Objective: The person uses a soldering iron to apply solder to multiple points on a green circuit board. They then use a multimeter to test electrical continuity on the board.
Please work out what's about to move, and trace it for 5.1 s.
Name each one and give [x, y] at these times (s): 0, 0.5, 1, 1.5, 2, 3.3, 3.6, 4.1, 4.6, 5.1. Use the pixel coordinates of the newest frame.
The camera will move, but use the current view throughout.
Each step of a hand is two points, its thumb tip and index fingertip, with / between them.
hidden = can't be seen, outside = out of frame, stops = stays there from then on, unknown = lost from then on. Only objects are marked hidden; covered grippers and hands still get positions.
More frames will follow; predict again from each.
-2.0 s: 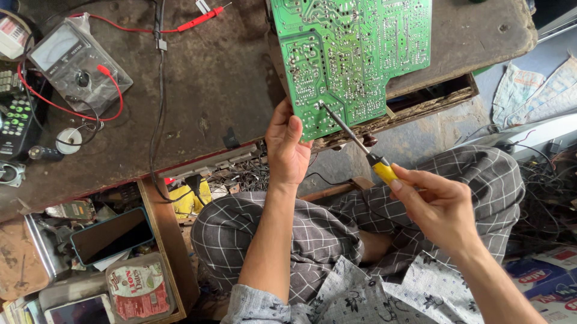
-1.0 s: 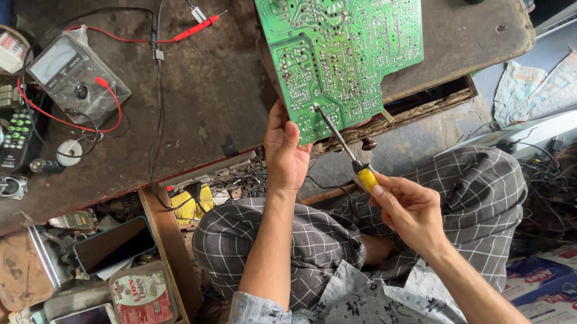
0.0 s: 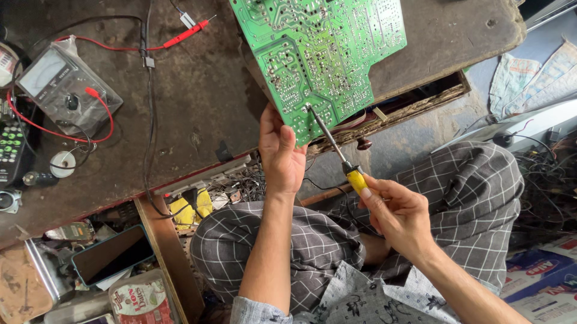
yellow-handled soldering iron: [348, 167] [348, 167] [349, 169] [396, 150] [403, 148] [398, 145] [398, 145] [397, 143] [414, 135] [388, 157]
green circuit board: [319, 48] [320, 47] [320, 48] [321, 45] [349, 54] [346, 52] [346, 52] [342, 50] stops
left hand: [286, 129]/[278, 97] [284, 131]/[278, 96] [284, 132]/[278, 94] [284, 128]/[277, 93] [298, 129]/[294, 91] [304, 131]/[294, 93] [305, 131]/[295, 93] [304, 131]/[294, 94] [302, 129]/[292, 92] [299, 134]/[293, 97]
right hand: [368, 194]/[363, 178] [369, 195]/[364, 179] [375, 193]/[361, 183] [420, 181]/[423, 158] [433, 179]/[433, 158] [425, 175]/[422, 154] [426, 174]/[423, 152] [426, 172]/[423, 150] [440, 166]/[441, 148] [416, 189]/[414, 166]

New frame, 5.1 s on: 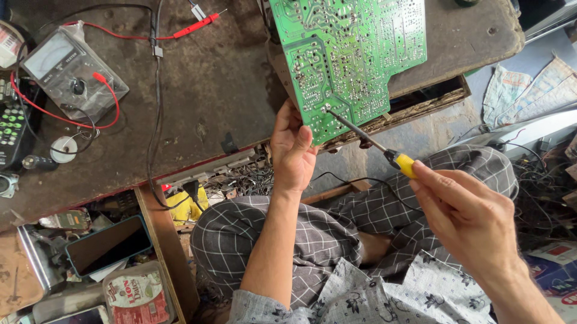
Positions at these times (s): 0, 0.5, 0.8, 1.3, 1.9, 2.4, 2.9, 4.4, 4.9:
yellow-handled soldering iron: [391, 156] [388, 160] [384, 161] [382, 164] [384, 164] [380, 163] [371, 166] [478, 143] [474, 147]
left hand: [305, 129]/[299, 94] [308, 134]/[302, 100] [309, 134]/[303, 99] [310, 135]/[303, 100] [310, 135]/[303, 100] [311, 134]/[303, 99] [310, 134]/[303, 99] [314, 116]/[304, 85] [301, 110]/[298, 83]
right hand: [418, 187]/[417, 165] [410, 193]/[411, 169] [404, 195]/[404, 169] [401, 199]/[401, 175] [403, 198]/[405, 174] [404, 193]/[403, 173] [394, 187]/[383, 174] [505, 179]/[485, 167] [462, 161]/[465, 146]

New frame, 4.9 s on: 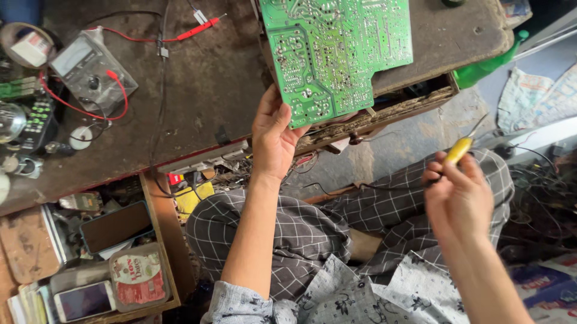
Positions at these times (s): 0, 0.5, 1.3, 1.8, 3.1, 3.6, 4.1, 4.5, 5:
yellow-handled soldering iron: [463, 146] [364, 135] hidden hidden hidden hidden hidden hidden hidden
green circuit board: [336, 47] [340, 46] [342, 46] [344, 50] [374, 39] stops
red multimeter probe: [199, 29] [199, 29] [199, 29] [199, 29] [199, 29] [199, 29] [202, 31] [204, 32] [466, 115]
black multimeter probe: [160, 34] [160, 34] hidden hidden hidden hidden hidden [237, 70] [466, 155]
left hand: [286, 105]/[285, 80] [280, 110]/[278, 88] [281, 114]/[278, 90] [282, 116]/[280, 94] [272, 89]/[259, 69] [66, 64]/[37, 45] unknown
right hand: [449, 160]/[454, 145] [358, 120]/[364, 113] [330, 117]/[330, 105] [406, 128]/[414, 118] [464, 83]/[472, 62] [477, 117]/[485, 103] [450, 140]/[452, 125] [206, 77]/[175, 102] [423, 167]/[389, 150]

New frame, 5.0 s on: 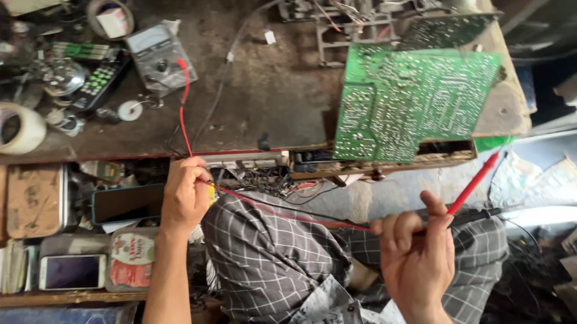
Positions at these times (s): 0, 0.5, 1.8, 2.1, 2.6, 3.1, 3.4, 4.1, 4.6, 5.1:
red multimeter probe: [474, 183] [336, 207] [312, 145] [312, 147] [315, 146] [326, 142] [329, 142] [329, 143] [339, 160] [341, 156]
black multimeter probe: [473, 217] [373, 238] [379, 163] [377, 162] [374, 159] [371, 151] [369, 151] [368, 152] [399, 147] [389, 139]
left hand: [199, 177]/[203, 170] [327, 190]/[350, 171] [334, 139]/[331, 136] [335, 139]/[331, 138] [339, 139]/[335, 139] [344, 136]/[340, 136] [346, 137]/[341, 136] [346, 137]/[341, 137] [356, 155]/[348, 145] [357, 151]/[351, 141]
right hand: [444, 216]/[416, 194] [360, 242]/[351, 246] [376, 166]/[381, 160] [373, 163]/[379, 159] [371, 161]/[377, 158] [372, 158]/[377, 155] [369, 160]/[372, 158] [366, 160]/[370, 157] [399, 155]/[403, 146] [389, 146]/[393, 136]

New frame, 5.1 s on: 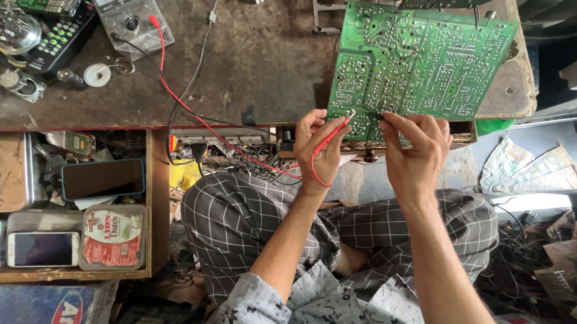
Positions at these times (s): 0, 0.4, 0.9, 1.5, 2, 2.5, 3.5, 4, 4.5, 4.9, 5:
red multimeter probe: [332, 135] [333, 135] [335, 135] [337, 132] [337, 132] [364, 169] [393, 185] [374, 169] [361, 163] [355, 163] [355, 163]
black multimeter probe: [382, 116] [372, 113] [372, 112] [375, 109] [374, 109] [374, 168] [404, 201] [395, 191] [384, 185] [377, 184] [378, 185]
black cylindrical capacitor: [71, 78] [71, 78] [71, 78] [71, 78] [71, 78] [71, 78] [208, 91] [333, 133] [337, 141] [331, 140] [330, 137]
left hand: [348, 129]/[342, 117] [349, 128]/[343, 117] [350, 128]/[346, 116] [353, 124]/[347, 114] [352, 124]/[349, 114] [348, 157]/[343, 156] [190, 98]/[196, 91] [334, 141]/[337, 123] [344, 152]/[344, 128] [338, 151]/[340, 130] [335, 148]/[337, 129]
right hand: [383, 125]/[388, 113] [374, 120]/[377, 109] [377, 118]/[379, 111] [385, 115]/[383, 111] [382, 114]/[382, 112] [372, 176]/[373, 173] [396, 210]/[396, 206] [387, 194]/[387, 189] [372, 186]/[372, 180] [367, 186]/[367, 179] [367, 186]/[367, 180]

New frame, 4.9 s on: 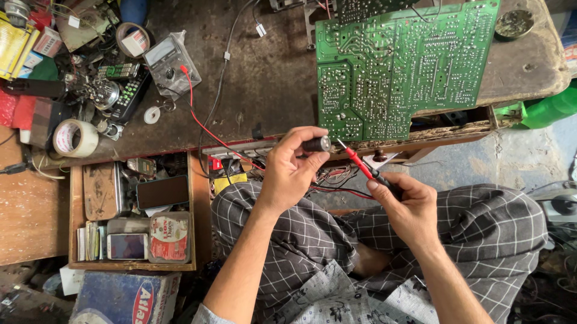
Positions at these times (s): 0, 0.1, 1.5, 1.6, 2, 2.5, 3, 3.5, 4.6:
red multimeter probe: [359, 163] [359, 164] [358, 163] [354, 167] [342, 171] [342, 173] [351, 185] [353, 178] [344, 180]
black multimeter probe: [384, 183] [384, 183] [380, 180] [379, 184] [370, 185] [368, 181] [353, 164] [354, 164] [356, 156]
black cylindrical capacitor: [316, 144] [316, 141] [309, 145] [308, 147] [309, 150] [309, 151] [319, 162] [322, 159] [314, 159]
left hand: [326, 153]/[326, 134] [322, 151]/[324, 133] [314, 152]/[317, 133] [315, 153]/[319, 134] [318, 161]/[322, 138] [314, 156]/[323, 141] [323, 167]/[331, 153] [326, 162]/[334, 148] [318, 162]/[327, 148]
right hand: [373, 185]/[374, 179] [373, 185]/[374, 179] [372, 184]/[374, 179] [369, 187]/[371, 181] [359, 190]/[362, 182] [362, 185]/[364, 180] [356, 168]/[355, 163] [358, 168]/[357, 168] [362, 162]/[357, 150]

